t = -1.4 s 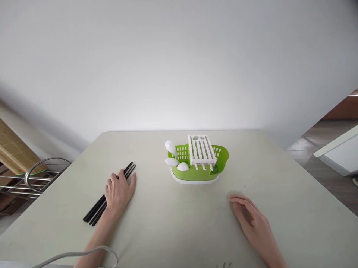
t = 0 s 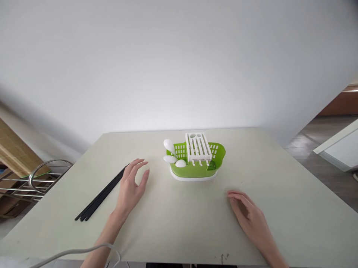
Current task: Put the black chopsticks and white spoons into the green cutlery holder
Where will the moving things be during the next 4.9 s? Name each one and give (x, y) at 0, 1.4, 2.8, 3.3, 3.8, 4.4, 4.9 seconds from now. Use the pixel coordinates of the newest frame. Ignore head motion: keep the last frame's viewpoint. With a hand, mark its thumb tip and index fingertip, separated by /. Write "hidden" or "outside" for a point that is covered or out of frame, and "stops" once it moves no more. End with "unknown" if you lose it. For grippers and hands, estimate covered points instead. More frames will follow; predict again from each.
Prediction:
white spoon: (181, 164) (128, 156) (126, 202) stops
pair of white spoons: (169, 152) (169, 152) (169, 152) (170, 148) (177, 154) (169, 145) (139, 152)
left hand: (147, 172)/(148, 164) (115, 145)/(111, 143) (165, 161)/(160, 141) (180, 148)/(177, 144) (182, 138)/(176, 147) (154, 112)/(159, 130) (128, 125)/(130, 135)

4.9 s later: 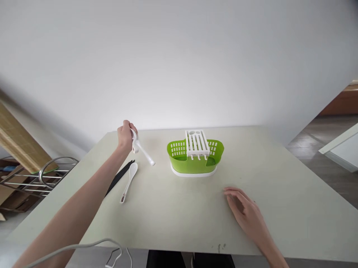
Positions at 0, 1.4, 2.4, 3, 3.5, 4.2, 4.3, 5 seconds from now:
green cutlery holder: (195, 157) (195, 157) (195, 157) (195, 157) (195, 157) (161, 143) (155, 142) (145, 141)
pair of white spoons: (141, 148) (151, 175) (154, 181) (140, 190) (142, 179) stops
left hand: (131, 122)/(132, 132) (158, 155)/(148, 165) (163, 175)/(159, 165) (148, 179)/(156, 168) (212, 158)/(210, 139) (162, 136)/(163, 127) (155, 134)/(157, 125) (174, 174)/(179, 170)

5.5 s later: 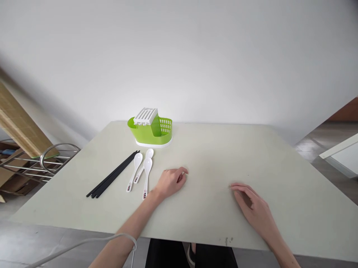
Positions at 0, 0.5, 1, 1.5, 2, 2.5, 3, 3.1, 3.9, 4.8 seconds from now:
bunch of black chopsticks: (112, 176) (112, 176) (112, 176) (112, 176) (112, 175) (112, 173) (110, 168) (110, 167) (168, 170) (188, 177)
left hand: (182, 175)/(187, 175) (182, 177)/(187, 178) (180, 179)/(184, 177) (113, 176)/(105, 170) (112, 178)/(108, 175) (108, 180)/(108, 181) (102, 178)/(106, 174) (101, 178)/(106, 174) (157, 182)/(164, 178) (186, 187)/(180, 181)

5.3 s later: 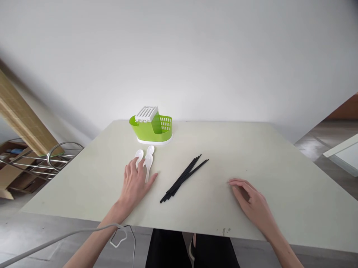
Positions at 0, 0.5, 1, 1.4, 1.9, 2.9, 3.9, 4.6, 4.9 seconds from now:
white spoon: (138, 159) (138, 160) (140, 159) (141, 158) (142, 159) (159, 154) (214, 171) (214, 172) (212, 170)
pair of white spoons: (148, 161) (148, 160) (148, 159) (149, 158) (149, 158) (164, 152) (222, 173) (223, 176) (223, 180)
left hand: (155, 172)/(145, 159) (147, 170)/(135, 159) (147, 168)/(138, 163) (146, 167)/(139, 167) (144, 165)/(139, 169) (158, 163)/(155, 167) (212, 179)/(208, 178) (214, 184)/(209, 180) (218, 189)/(210, 179)
right hand: (234, 188)/(230, 187) (233, 188)/(229, 187) (233, 188)/(229, 187) (233, 188)/(229, 187) (233, 188)/(229, 188) (233, 188)/(230, 187) (235, 184)/(233, 175) (233, 185)/(226, 180) (233, 185)/(227, 183)

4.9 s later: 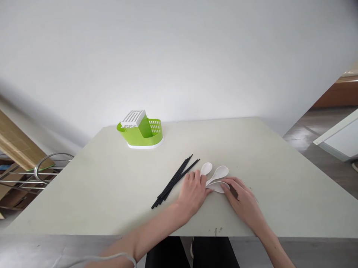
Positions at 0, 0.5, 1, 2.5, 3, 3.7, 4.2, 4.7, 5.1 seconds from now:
green cutlery holder: (140, 132) (145, 132) (153, 131) (196, 134) stops
pair of black chopsticks: hidden hidden hidden hidden hidden (178, 175) (173, 182) (168, 176) (165, 172)
white spoon: (205, 170) (195, 173) stops
pair of white spoons: (216, 180) (211, 182) (208, 179) stops
left hand: (211, 189)/(203, 180) (144, 124)/(136, 114) (156, 123)/(152, 117) (154, 150)/(152, 160) (171, 168)/(167, 171) (173, 185)/(167, 181) (163, 188)/(159, 191) (156, 183)/(153, 189) (150, 181)/(148, 188)
right hand: (224, 185)/(219, 183) (225, 184)/(223, 178) (239, 186)/(238, 179) (241, 188)/(240, 186) stops

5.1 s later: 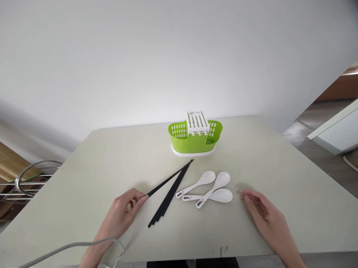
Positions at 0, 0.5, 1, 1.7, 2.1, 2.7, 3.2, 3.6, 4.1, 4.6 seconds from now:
green cutlery holder: (195, 137) (195, 137) (195, 137) (195, 137) (195, 137) (195, 137) (192, 144) (194, 144) (199, 143) (201, 143)
pair of black chopsticks: (162, 184) (195, 189) (194, 193) (187, 194) (185, 177) (181, 120) (176, 126) (174, 126) (184, 124) (181, 123)
left hand: (146, 197)/(144, 204) (170, 215)/(165, 229) (175, 223)/(175, 236) (169, 222)/(169, 233) (158, 190)/(160, 200) (151, 158)/(151, 167) (152, 159)/(152, 168) (159, 164)/(157, 172) stops
right hand: (247, 199)/(243, 195) (196, 194)/(188, 185) (185, 182)/(181, 196) (199, 169)/(197, 176) (204, 153)/(206, 164) (177, 104)/(186, 112) (169, 113)/(178, 121) (169, 113)/(175, 119) (180, 109)/(184, 115) (176, 107)/(181, 114)

